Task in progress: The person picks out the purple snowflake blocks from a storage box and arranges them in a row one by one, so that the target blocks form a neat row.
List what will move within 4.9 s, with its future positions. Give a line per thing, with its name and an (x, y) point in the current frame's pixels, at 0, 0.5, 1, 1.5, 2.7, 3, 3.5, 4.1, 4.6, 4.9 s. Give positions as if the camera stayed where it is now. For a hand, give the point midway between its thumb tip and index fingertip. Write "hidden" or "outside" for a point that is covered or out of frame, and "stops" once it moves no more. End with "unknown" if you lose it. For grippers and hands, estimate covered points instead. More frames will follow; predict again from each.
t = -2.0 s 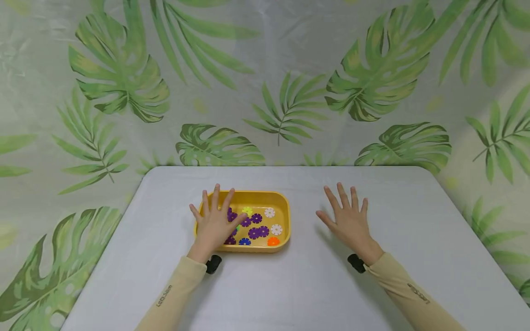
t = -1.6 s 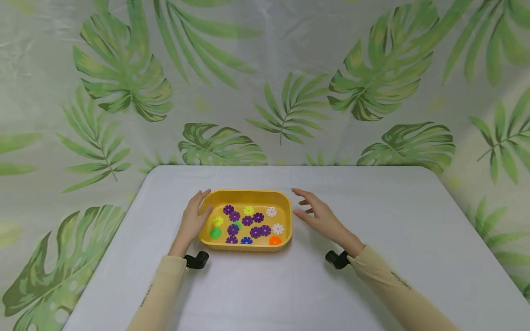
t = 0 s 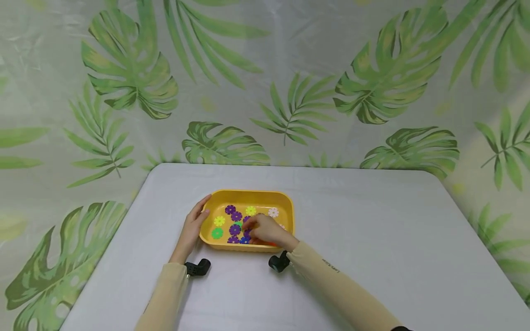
purple snowflake block: (248, 234) (251, 233) (259, 222) (309, 215) (312, 221) stops
purple snowflake block: (234, 240) (234, 240) (234, 240) (234, 240) (234, 240) (234, 240) (232, 239) (245, 230) (309, 214) (332, 222)
right hand: (250, 232) (252, 232) (263, 217) (313, 210) (255, 219) (235, 232) (234, 240) (249, 224) (313, 208) (336, 215)

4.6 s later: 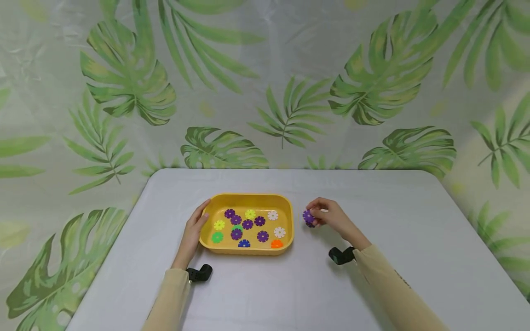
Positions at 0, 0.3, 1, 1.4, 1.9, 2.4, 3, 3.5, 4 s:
purple snowflake block: (307, 216) (331, 223) stops
purple snowflake block: (236, 234) (236, 234) (236, 234) (236, 234) (235, 235) (235, 236) (240, 231) (305, 216) (344, 224)
right hand: (311, 210) (335, 216) (313, 205) (258, 218) (236, 231) (237, 236) (244, 225) (308, 209) (348, 218)

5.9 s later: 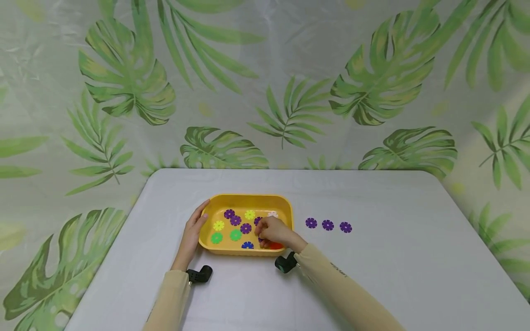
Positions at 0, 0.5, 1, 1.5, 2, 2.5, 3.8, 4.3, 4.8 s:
purple snowflake block: (262, 239) (256, 230) (319, 216) (362, 228) stops
purple snowflake block: (246, 229) (246, 229) (246, 229) (246, 229) (246, 229) (246, 229) (261, 222) (338, 218) (381, 231)
right hand: (261, 234) (260, 224) (322, 210) (366, 223) (356, 213) (276, 213) (265, 217) (341, 211) (385, 224)

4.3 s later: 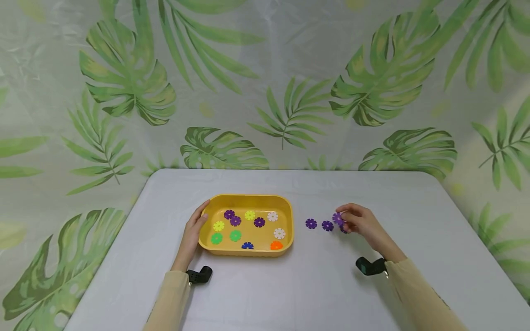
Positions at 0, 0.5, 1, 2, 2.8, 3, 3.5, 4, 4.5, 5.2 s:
purple snowflake block: (338, 219) (381, 232) stops
dark purple snowflake block: (259, 222) (259, 222) (259, 222) (258, 223) (259, 223) (258, 222) (312, 213) (394, 233) (396, 234) (398, 235)
right hand: (341, 212) (385, 225) (341, 209) (260, 221) (260, 222) (260, 218) (315, 208) (396, 226) (382, 216) (261, 203)

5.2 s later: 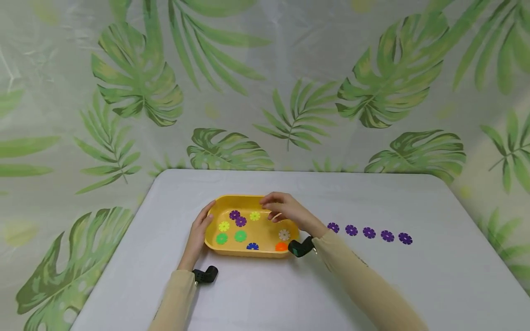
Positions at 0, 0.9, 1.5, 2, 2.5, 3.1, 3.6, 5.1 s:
purple snowflake block: (241, 222) (240, 222) (257, 212) (334, 206) (413, 227) (424, 239) stops
right hand: (266, 204) (241, 219) (260, 209) (335, 202) (412, 224) (422, 226) (328, 196) (240, 224)

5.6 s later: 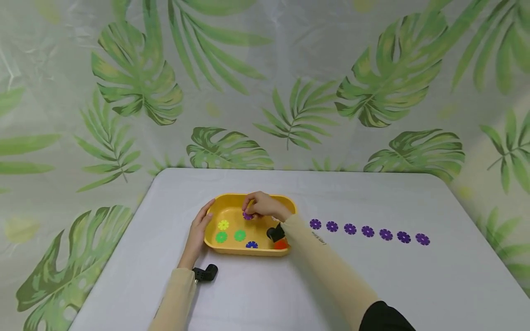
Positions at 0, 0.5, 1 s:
purple snowflake block: (248, 214) (314, 205) (393, 224)
right hand: (249, 211) (313, 200) (394, 218)

